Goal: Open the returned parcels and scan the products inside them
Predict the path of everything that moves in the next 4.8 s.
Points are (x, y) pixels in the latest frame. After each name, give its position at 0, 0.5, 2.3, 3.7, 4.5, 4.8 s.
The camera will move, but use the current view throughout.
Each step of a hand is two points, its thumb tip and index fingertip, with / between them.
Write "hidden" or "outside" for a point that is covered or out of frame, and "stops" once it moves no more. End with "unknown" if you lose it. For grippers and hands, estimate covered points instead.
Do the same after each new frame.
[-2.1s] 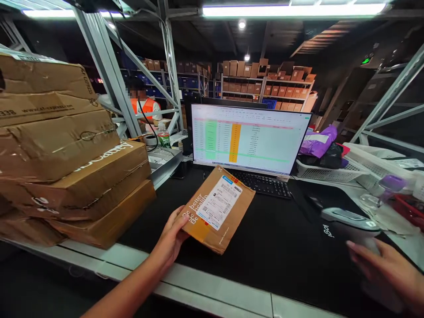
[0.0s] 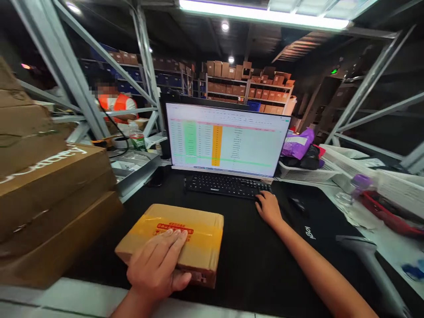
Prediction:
brown Sbeauty cardboard parcel with yellow tape: (176, 243) (176, 243) (169, 253) (175, 248) (179, 249) (174, 244)
slim black utility knife: hidden hidden hidden (203, 199) (255, 218) (255, 242)
left hand: (192, 273)/(190, 229) (188, 266)/(186, 236) (190, 271)/(175, 261) (165, 276)/(168, 270) (190, 225)/(194, 208) (182, 210)/(182, 205)

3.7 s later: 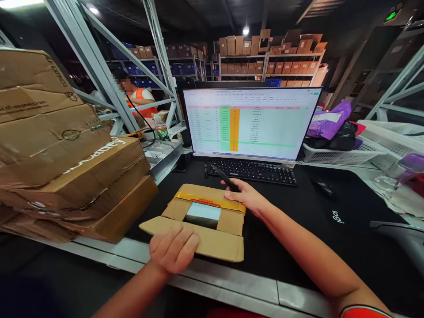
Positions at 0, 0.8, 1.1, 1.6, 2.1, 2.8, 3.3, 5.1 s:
brown Sbeauty cardboard parcel with yellow tape: (202, 221) (205, 222) (200, 218) (201, 224) (202, 224) (192, 206) (189, 208) (189, 204)
slim black utility knife: (224, 178) (267, 191) (262, 209) (256, 189) (258, 208) (273, 194) (200, 237) (241, 199)
light blue and white product box: (203, 215) (203, 215) (203, 215) (203, 215) (203, 215) (185, 202) (169, 201) (188, 187)
left hand: (196, 241)/(198, 237) (212, 203)/(215, 189) (205, 190)/(204, 187) (209, 195)/(207, 190) (212, 193)/(209, 188) (185, 184)/(182, 169) (171, 183)/(167, 195) (156, 189)/(143, 167)
right hand: (223, 195)/(221, 184) (275, 195)/(260, 188) (274, 212)/(257, 202) (265, 193)/(256, 189) (267, 212)/(253, 204) (285, 198)/(270, 188) (229, 238)/(206, 226) (252, 202)/(250, 211)

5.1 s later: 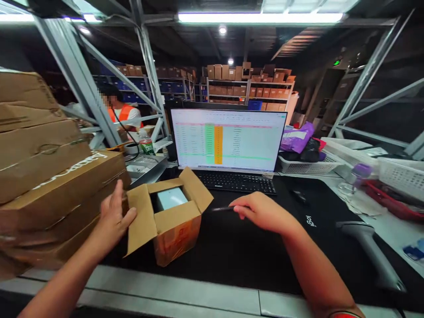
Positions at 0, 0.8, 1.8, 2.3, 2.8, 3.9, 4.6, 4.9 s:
brown Sbeauty cardboard parcel with yellow tape: (172, 219) (153, 224) (188, 251) (203, 238) (207, 242) (149, 223) stops
grey handheld barcode scanner: (368, 247) (368, 247) (368, 247) (368, 247) (368, 247) (368, 247) (358, 239) (300, 238)
slim black utility knife: (223, 208) (283, 187) (285, 193) stops
light blue and white product box: (172, 199) (156, 201) (165, 254) (222, 233) hidden (243, 200) (219, 222) (212, 219)
left hand: (138, 204)/(126, 182) (149, 192)/(150, 178) (153, 196)/(161, 183) (165, 239)/(151, 187) (167, 256)/(176, 220) (184, 249)/(165, 216) (213, 244)/(203, 226) (210, 235)/(199, 225)
right hand: (231, 210)/(230, 219) (280, 187)/(283, 187) (207, 254)/(215, 230) (220, 258)/(222, 224) (222, 246)/(225, 235) (258, 222)/(252, 197) (354, 245)/(366, 248) (292, 258)/(292, 255)

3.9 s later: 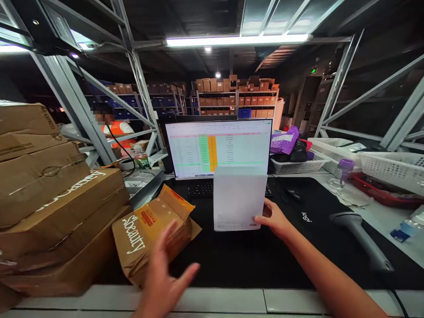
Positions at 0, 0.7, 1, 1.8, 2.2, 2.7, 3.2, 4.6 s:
grey handheld barcode scanner: (358, 234) (347, 226) (294, 229) (339, 223) (336, 224) stops
light blue and white product box: (238, 200) (222, 224) (214, 223) (229, 230) (247, 260) (248, 255) stops
left hand: (187, 253)/(167, 224) (216, 247)/(204, 232) (212, 239)/(200, 231) (217, 256)/(208, 233) (219, 266)/(223, 243) (214, 266)/(222, 242) (215, 268)/(223, 243) (213, 264)/(224, 245)
right hand: (255, 219)/(248, 198) (345, 233)/(356, 234) (289, 250)/(290, 248) (335, 219)/(346, 219) (258, 196)/(255, 192) (257, 196)/(255, 191) (257, 196)/(256, 191) (254, 191)/(253, 186)

